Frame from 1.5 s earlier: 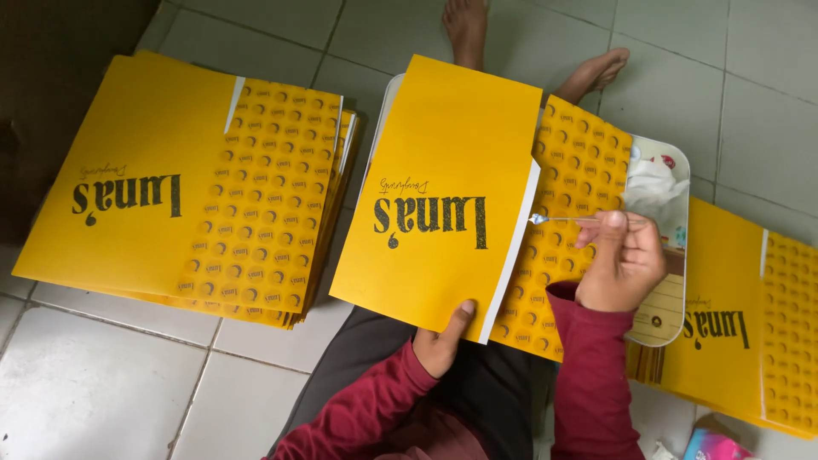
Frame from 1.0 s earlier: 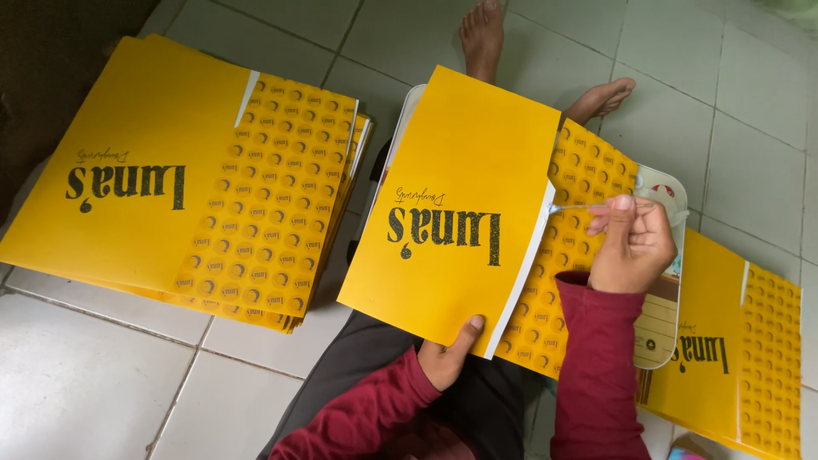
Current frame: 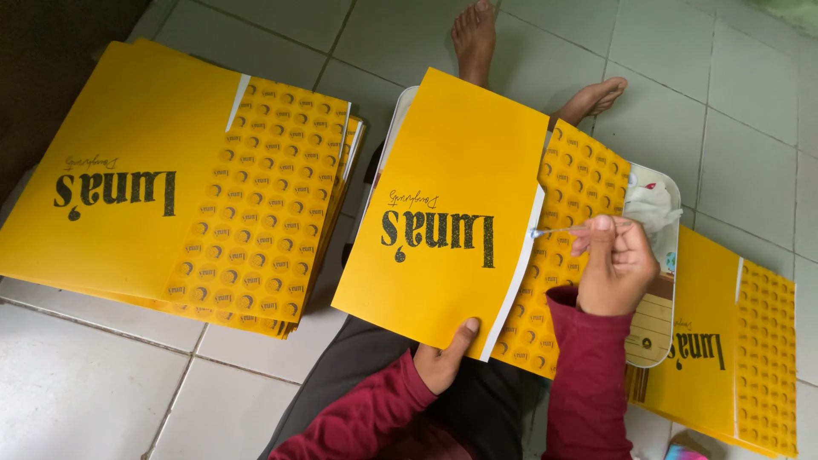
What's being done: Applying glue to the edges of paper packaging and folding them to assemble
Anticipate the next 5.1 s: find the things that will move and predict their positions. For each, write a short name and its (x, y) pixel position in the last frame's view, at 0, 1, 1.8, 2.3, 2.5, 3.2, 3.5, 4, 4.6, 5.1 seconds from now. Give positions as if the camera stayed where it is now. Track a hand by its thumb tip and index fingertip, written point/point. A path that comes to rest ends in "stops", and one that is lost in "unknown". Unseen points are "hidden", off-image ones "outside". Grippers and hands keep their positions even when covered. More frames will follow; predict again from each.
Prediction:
yellow Luna's paper bag: (486, 225) (483, 227) (482, 228) (482, 226) (485, 230) (483, 225) (485, 226) (489, 222) (497, 239) (493, 237)
thin glue applicator stick: (566, 229) (567, 228) (569, 229) (560, 262) (574, 214) (539, 318) (543, 313) (537, 332) (595, 421) (542, 427)
left hand: (472, 323)/(480, 304) (471, 324)/(477, 304) (472, 324)/(477, 303) (471, 323)/(476, 302) (471, 323)/(476, 302) (471, 321)/(475, 299) (473, 319)/(476, 305) (475, 311)/(480, 304) (472, 341)/(448, 350) (482, 328)/(467, 336)
right hand: (603, 213)/(590, 225) (603, 212)/(590, 223) (605, 214)/(590, 227) (593, 250)/(579, 260) (603, 203)/(589, 214) (560, 305)/(550, 308) (567, 301)/(555, 305) (561, 320)/(547, 324) (636, 424)/(624, 421) (546, 441)/(554, 441)

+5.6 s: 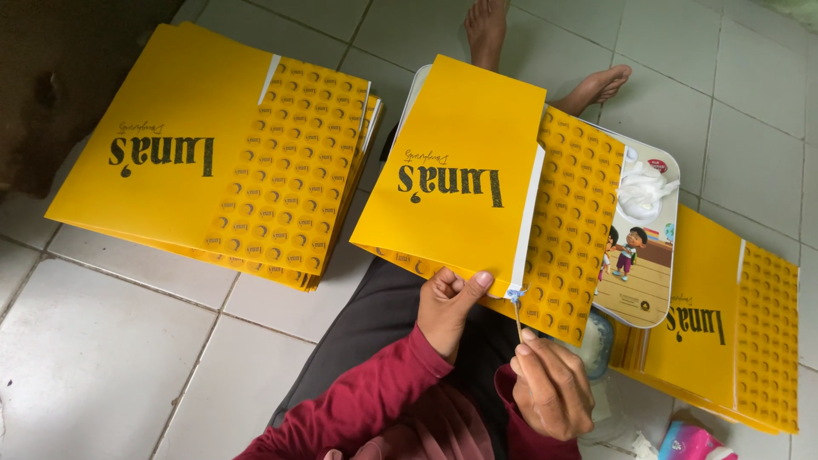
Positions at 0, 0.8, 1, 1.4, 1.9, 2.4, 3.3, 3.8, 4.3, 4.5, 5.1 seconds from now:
yellow Luna's paper bag: (496, 198) (495, 197) (496, 197) (495, 195) (497, 197) (520, 190) (525, 196) (499, 184) (505, 188) (502, 187) (501, 181)
thin glue applicator stick: (519, 323) (519, 324) (523, 330) (545, 323) (581, 331) (654, 405) (595, 402) stops
left hand: (487, 277)/(481, 283) (485, 271)/(486, 282) (484, 270)/(489, 276) (483, 271)/(480, 280) (482, 272)/(482, 278) (484, 282)/(478, 259) (484, 289)/(489, 262) (488, 279)/(489, 256) (486, 283)/(490, 268) stops
right hand: (513, 357)/(520, 348) (523, 360)/(522, 356) (540, 367)/(526, 362) (577, 358)/(574, 355) (614, 365)/(608, 360) (667, 427)/(668, 423) (529, 326)/(507, 319) (556, 327)/(566, 298) (535, 307)/(553, 281) (533, 304)/(553, 276) (527, 297)/(550, 271)

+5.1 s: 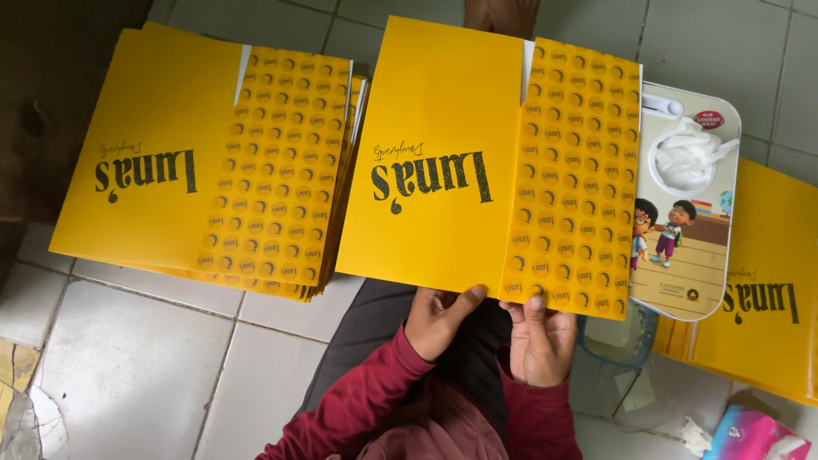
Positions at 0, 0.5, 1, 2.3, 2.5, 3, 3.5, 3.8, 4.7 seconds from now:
left hand: (481, 287)/(485, 266) (484, 285)/(487, 262) (487, 285)/(484, 260) (520, 156)/(528, 125) (527, 151)/(527, 144) (526, 158)/(527, 148) (524, 178)/(529, 148) (529, 217)/(529, 150) (522, 241)/(530, 155)
right hand: (534, 298)/(562, 264) (532, 293)/(556, 260) (526, 320)/(523, 314) (517, 286)/(513, 286) (514, 284)/(507, 286) (504, 282)/(499, 284) (506, 281)/(498, 284) (512, 285)/(500, 283) (503, 294)/(497, 284)

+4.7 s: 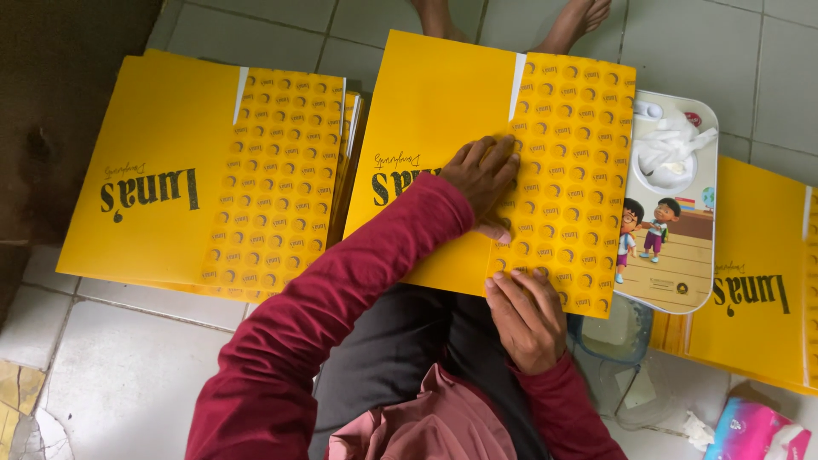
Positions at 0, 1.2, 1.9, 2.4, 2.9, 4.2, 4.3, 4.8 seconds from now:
crumpled white tissue: (670, 147) (698, 152) (659, 155) (591, 180) (518, 146) (512, 109) (515, 107) (511, 120)
left hand: (510, 242)/(514, 159) (511, 243)/(516, 153) (509, 242)/(515, 152) (511, 242)/(514, 153) (508, 232)/(514, 134) (502, 241)/(490, 131) (502, 241)/(491, 130) (500, 243)/(497, 129)
right hand: (492, 293)/(486, 283) (732, 168)/(714, 141) (674, 165)/(681, 143) (609, 183)/(602, 175) (518, 146)/(517, 154) (520, 132)/(512, 110) (519, 141)/(512, 119) (526, 157)/(510, 137)

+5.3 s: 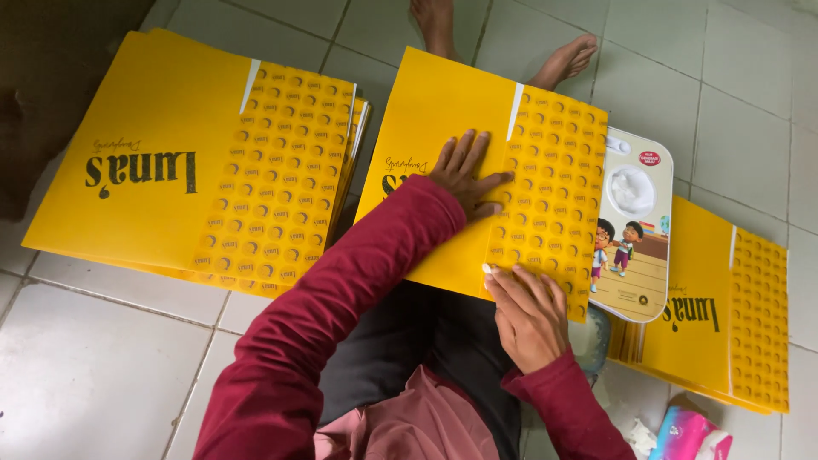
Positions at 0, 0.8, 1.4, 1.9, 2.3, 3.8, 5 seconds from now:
yellow Luna's paper bag: (487, 180) (478, 153) stops
crumpled white tissue: (488, 271) (497, 210) (497, 225) (500, 242) (501, 176) (499, 189) (511, 252)
left hand: (502, 207)/(510, 172) (500, 172)/(502, 140) (497, 171)/(500, 138) (492, 164)/(502, 140) (491, 164)/(499, 130) (490, 162)/(483, 120) (490, 163)/(480, 121)
right hand: (503, 299)/(490, 276) (516, 233)/(500, 218) (517, 253)/(500, 229) (525, 269)/(503, 244) (524, 210)/(501, 182) (523, 228)/(500, 194) (541, 286)/(514, 256)

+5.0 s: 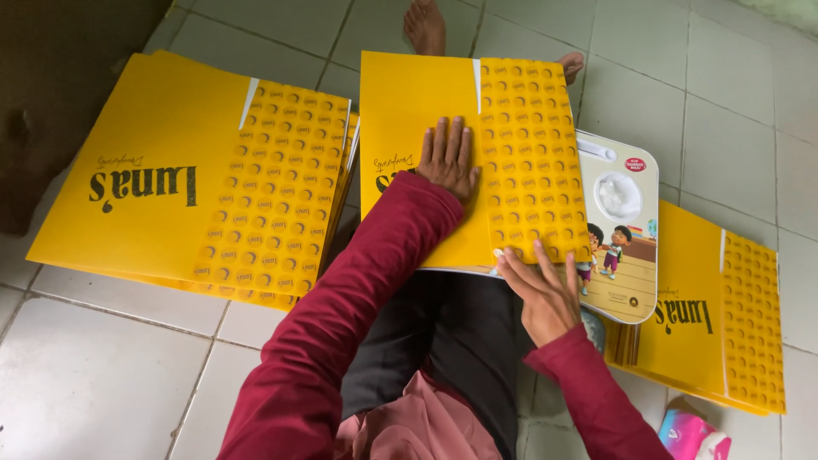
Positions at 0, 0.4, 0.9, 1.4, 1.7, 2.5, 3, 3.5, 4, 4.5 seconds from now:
yellow Luna's paper bag: (470, 160) (471, 162) (470, 160) (475, 163) (471, 165) (462, 186) (466, 208) (450, 213) stops
crumpled white tissue: (498, 254) (478, 128) (492, 250) (482, 110) (491, 192) (605, 172) (620, 195) stops
left hand: (479, 169)/(468, 129) (480, 169)/(470, 128) (477, 172)/(469, 131) (479, 170)/(470, 131) (478, 171)/(475, 133) (472, 200)/(470, 159) (468, 218)/(467, 190) (481, 218)/(475, 180) (481, 216)/(477, 174) (480, 214)/(477, 172)
right hand: (528, 288)/(502, 259) (498, 171)/(482, 134) (521, 280)/(495, 250) (497, 148)/(480, 115) (515, 231)/(492, 197) (598, 164)/(595, 150) (638, 191)/(636, 176) (520, 128)/(522, 103) (510, 114)/(519, 107) (500, 120)/(511, 118)

